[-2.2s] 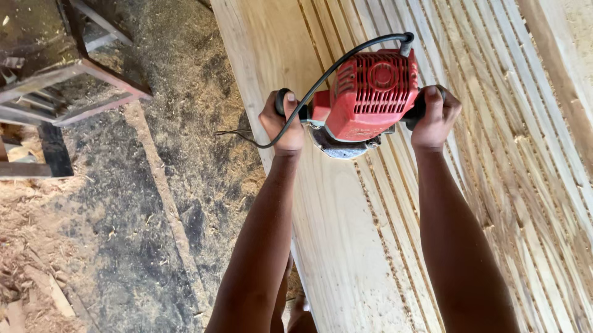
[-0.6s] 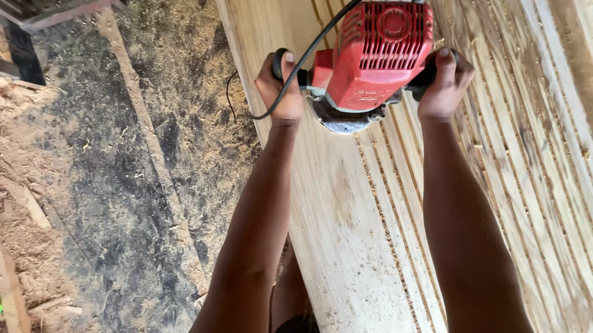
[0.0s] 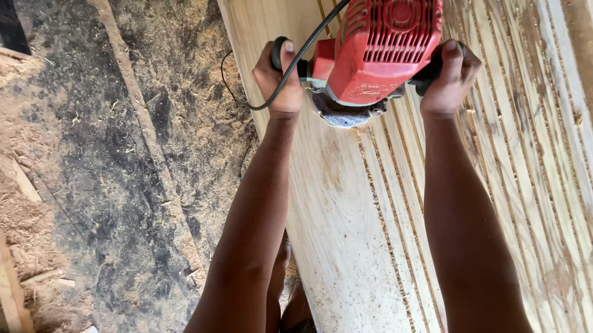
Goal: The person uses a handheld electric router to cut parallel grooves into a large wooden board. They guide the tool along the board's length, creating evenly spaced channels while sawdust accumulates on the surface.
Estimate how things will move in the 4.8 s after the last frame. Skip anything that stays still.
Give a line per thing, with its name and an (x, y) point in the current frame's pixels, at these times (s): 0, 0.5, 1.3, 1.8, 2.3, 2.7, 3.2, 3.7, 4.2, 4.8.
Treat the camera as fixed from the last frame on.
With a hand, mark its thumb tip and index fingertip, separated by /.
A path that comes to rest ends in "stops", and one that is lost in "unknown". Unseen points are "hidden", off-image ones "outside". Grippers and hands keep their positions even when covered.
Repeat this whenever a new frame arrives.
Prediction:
red electric router: (372, 59) (367, 63) (373, 72) (371, 80) (383, 84) (386, 90) (387, 93) (387, 97) (387, 99) (383, 106)
left hand: (289, 45)/(291, 53) (285, 47)/(287, 58) (286, 55)/(290, 69) (286, 63)/(290, 76) (295, 63)/(296, 74) (299, 67)/(301, 78) (301, 69)/(303, 81) (303, 71)/(305, 83) (302, 74)/(304, 87) (303, 78)/(304, 92)
right hand: (454, 49)/(442, 61) (448, 47)/(432, 64) (453, 56)/(442, 71) (455, 63)/(440, 81) (470, 71)/(459, 76) (467, 78)/(455, 98) (473, 77)/(451, 98) (473, 82)/(455, 103) (473, 89)/(462, 113) (471, 89)/(455, 103)

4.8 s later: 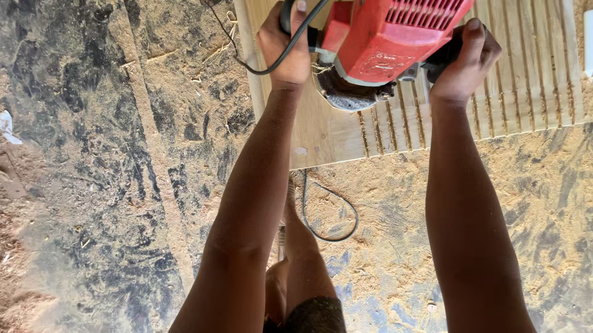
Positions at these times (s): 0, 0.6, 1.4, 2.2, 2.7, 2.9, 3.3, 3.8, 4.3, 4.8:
red electric router: (385, 41) (379, 48) (385, 45) (389, 47) (389, 43) (380, 41) (389, 26) (401, 13) (409, 78) (404, 73)
left hand: (300, 3)/(300, 20) (299, 9)/(296, 24) (297, 7)/(300, 26) (300, 13)/(302, 36) (298, 7)/(302, 25) (298, 2)/(301, 17) (304, 1)/(304, 1) outside/(308, 18) (324, 33)/(327, 59) (321, 21)/(326, 49)
right hand: (479, 26)/(459, 41) (481, 25)/(460, 42) (454, 31)/(456, 35) (471, 32)/(456, 52) (479, 31)/(458, 49) (479, 21)/(455, 43) (489, 7)/(468, 29) (491, 2)/(464, 34) (489, 70)/(459, 85) (486, 68)/(455, 85)

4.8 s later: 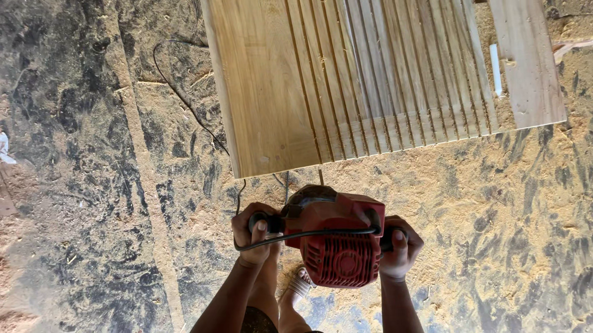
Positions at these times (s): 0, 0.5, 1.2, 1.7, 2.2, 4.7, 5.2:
red electric router: (334, 239) (334, 234) (335, 228) (344, 231) (340, 215) hidden hidden
left hand: (262, 220)/(274, 212) (262, 214)/(273, 207) (260, 207)/(271, 207) (263, 203)/(272, 200) (258, 194)/(267, 194) unknown
right hand: (398, 232)/(382, 226) (401, 229)/(385, 222) (403, 220)/(386, 216) (409, 215)/(401, 207) (387, 204)/(400, 199) unknown

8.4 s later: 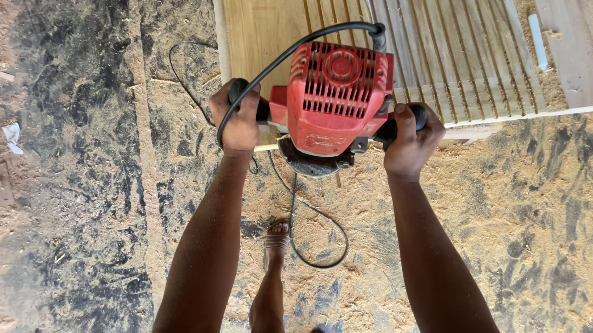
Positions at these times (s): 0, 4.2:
red electric router: (332, 104) (318, 123)
left hand: (254, 84)/(251, 102) (233, 76)/(237, 82)
right hand: (405, 105)/(397, 123) (416, 101)/(396, 114)

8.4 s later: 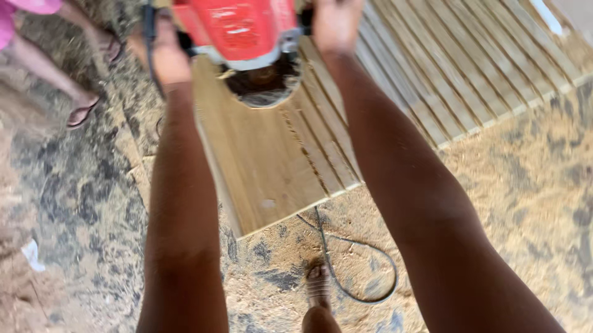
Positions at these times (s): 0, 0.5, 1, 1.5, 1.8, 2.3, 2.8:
red electric router: (248, 37) (239, 16) (241, 11) (236, 7) (223, 2) outside (228, 1)
left hand: (162, 20)/(148, 23) (156, 16)/(164, 30) (154, 18)/(156, 28) (147, 13)/(150, 19) (137, 14)/(138, 20) (135, 15)/(137, 24) (130, 15)/(132, 23)

